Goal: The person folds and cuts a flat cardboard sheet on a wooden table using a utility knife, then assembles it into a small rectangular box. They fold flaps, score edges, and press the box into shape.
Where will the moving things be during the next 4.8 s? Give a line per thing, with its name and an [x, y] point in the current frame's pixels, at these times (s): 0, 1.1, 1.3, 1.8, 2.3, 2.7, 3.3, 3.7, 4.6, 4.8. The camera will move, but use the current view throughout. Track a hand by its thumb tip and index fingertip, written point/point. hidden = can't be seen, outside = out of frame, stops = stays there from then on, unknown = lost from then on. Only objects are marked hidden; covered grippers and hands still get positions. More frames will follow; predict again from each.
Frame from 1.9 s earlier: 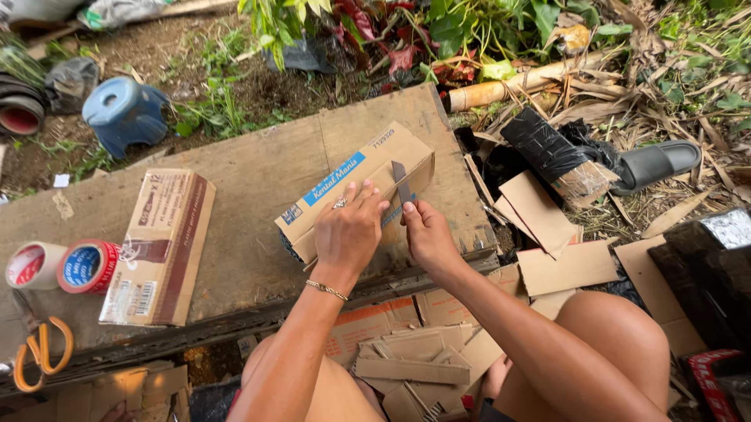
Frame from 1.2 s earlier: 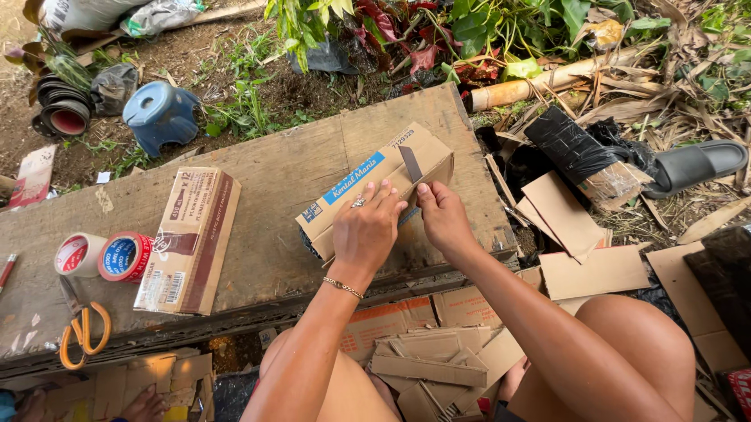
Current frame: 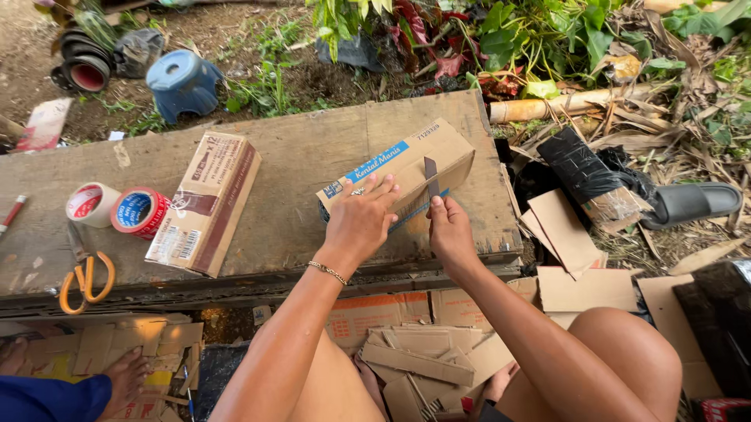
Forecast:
bare utility knife blade: [432, 179] [416, 175] [418, 173] [414, 173] [397, 185] [398, 187] [397, 211] [409, 175] stops
left hand: [393, 218]/[397, 190] [398, 219]/[370, 147] [397, 217]/[369, 149] [397, 218]/[374, 153] [378, 255]/[380, 180] [363, 265]/[364, 207] [365, 246]/[339, 176] [365, 243]/[341, 176] [401, 154]/[390, 139] [413, 140]/[393, 163]
right hand: [436, 197]/[430, 215] [428, 190]/[424, 209] [421, 198]/[416, 215] [415, 193]/[409, 210] [404, 205]/[402, 223] [404, 203]/[399, 219] [397, 228]/[392, 245] [414, 195]/[407, 212] [413, 194]/[402, 208] [410, 193]/[400, 205]

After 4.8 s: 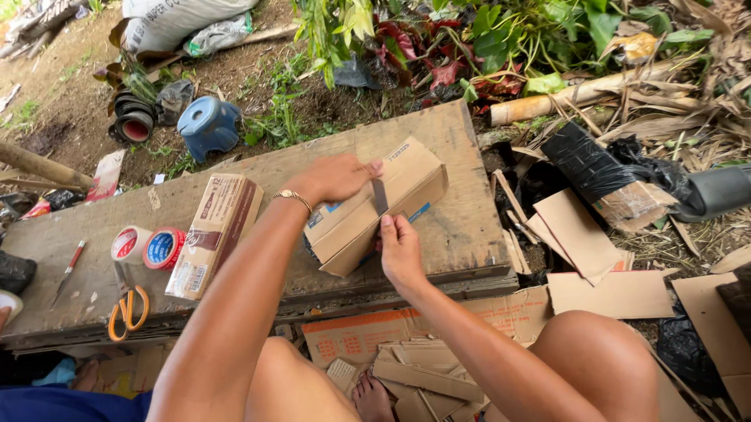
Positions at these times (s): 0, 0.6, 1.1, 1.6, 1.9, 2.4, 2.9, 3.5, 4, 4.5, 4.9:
bare utility knife blade: [381, 199] [373, 202] hidden hidden hidden [359, 254] [344, 268] [303, 334] [447, 257] [467, 257] [467, 257]
left hand: [378, 165]/[368, 187] [395, 183]/[389, 167] [428, 203]/[387, 197] [407, 199]/[401, 183] [414, 200]/[404, 180] [415, 200]/[402, 183] [414, 205]/[401, 184] [417, 205]/[401, 182] [418, 203]/[403, 183] [418, 197]/[403, 182] [420, 206]/[407, 177]
right hand: [386, 215]/[379, 227] [378, 215]/[373, 230] [380, 214]/[376, 225] [377, 220]/[378, 237] [371, 230]/[374, 248] [361, 266]/[361, 284] [346, 275]/[343, 292] [306, 332]/[310, 335] [447, 273]/[446, 293] [360, 298]/[371, 271] [372, 272]/[351, 218]

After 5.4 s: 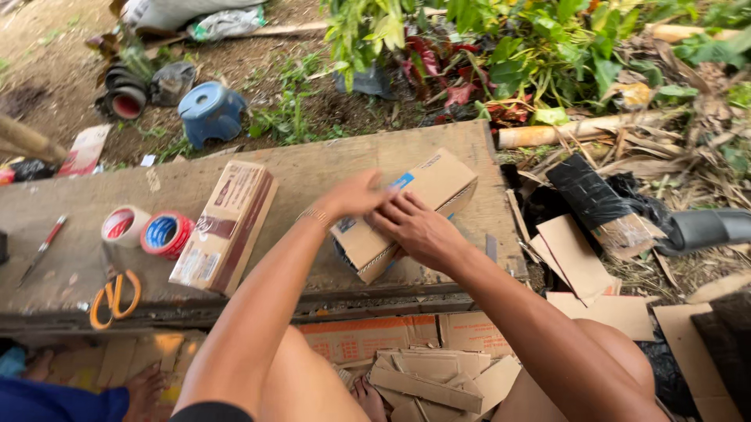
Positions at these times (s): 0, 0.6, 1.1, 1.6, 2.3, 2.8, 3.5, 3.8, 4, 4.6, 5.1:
cardboard wrap with blue Kental Manis stripe: [405, 213] [394, 203] [352, 196] [351, 193] [381, 226] [384, 223] [375, 221] [373, 220] [381, 214] [383, 220] [389, 222]
left hand: [396, 191]/[380, 172] [369, 214]/[382, 224] [356, 231]/[358, 220] [383, 234]/[383, 221] [418, 278]/[411, 242] [371, 278]/[354, 194] [372, 263]/[363, 193] [378, 257]/[371, 194] [378, 262]/[384, 203] [405, 254]/[403, 189] [413, 261]/[408, 181]
right hand: [398, 255]/[371, 213] [405, 238]/[447, 201] [382, 256]/[402, 189] [407, 250]/[386, 189] [442, 250]/[394, 210] [440, 249]/[393, 209] [420, 251]/[392, 193] [423, 251]/[394, 198] [421, 245]/[410, 199] [422, 242]/[414, 208] [482, 196]/[478, 184]

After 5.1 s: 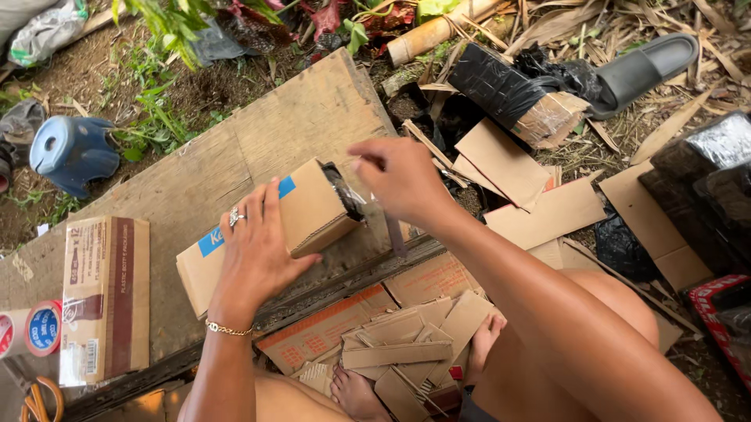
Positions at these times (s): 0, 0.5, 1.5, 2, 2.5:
left hand: [319, 262]/[270, 178] [319, 259]/[272, 175] [317, 263]/[271, 177] [296, 265]/[248, 196] [247, 301]/[201, 224]
right hand: [354, 166]/[350, 150] [327, 201]/[323, 170] [319, 254]/[278, 152] [320, 251]/[287, 193] [324, 250]/[289, 189]

